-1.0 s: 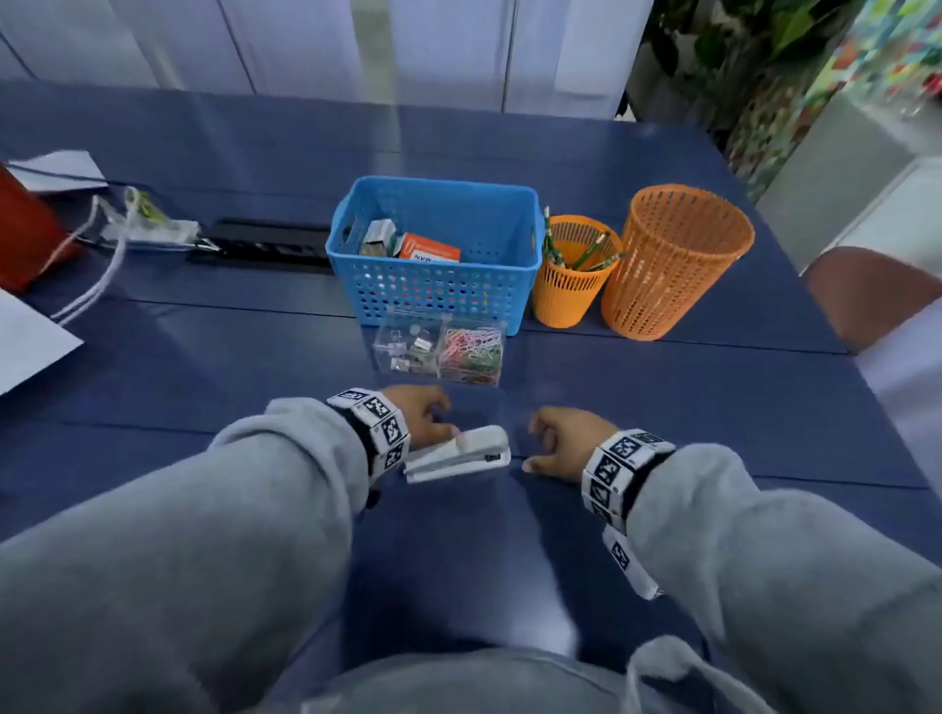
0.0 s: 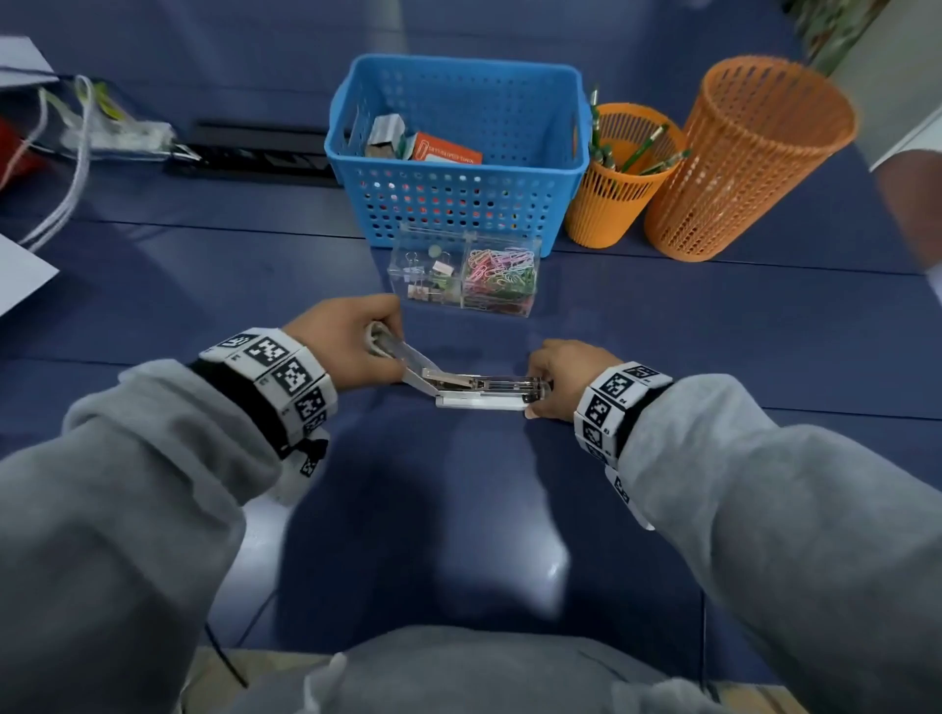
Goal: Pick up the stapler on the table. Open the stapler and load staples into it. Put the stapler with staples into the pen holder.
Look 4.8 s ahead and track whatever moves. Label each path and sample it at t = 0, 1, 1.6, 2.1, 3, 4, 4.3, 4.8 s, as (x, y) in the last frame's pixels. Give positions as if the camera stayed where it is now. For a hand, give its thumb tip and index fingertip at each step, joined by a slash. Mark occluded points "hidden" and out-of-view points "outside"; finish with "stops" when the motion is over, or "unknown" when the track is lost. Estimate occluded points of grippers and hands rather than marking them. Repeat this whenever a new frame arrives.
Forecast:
white stapler: (468, 389) (492, 391) (483, 391) (477, 391) (480, 391) (460, 386) (467, 383) (507, 388)
strip of staples: hidden (624, 404) (566, 370) (535, 373) (528, 375) hidden hidden hidden
left hand: (398, 369)/(392, 350) (455, 399)/(477, 375) (426, 403)/(448, 378) (422, 401)/(444, 375) (423, 399)/(443, 373) (363, 386)/(363, 358) (421, 363)/(420, 334) (497, 401)/(507, 370)
right hand: (524, 413)/(534, 383) (627, 435)/(645, 411) (565, 374)/(566, 367) (530, 374)/(527, 361) (528, 381)/(528, 373) (521, 399)/(527, 385) (524, 402)/(531, 386) (525, 408)/(538, 389)

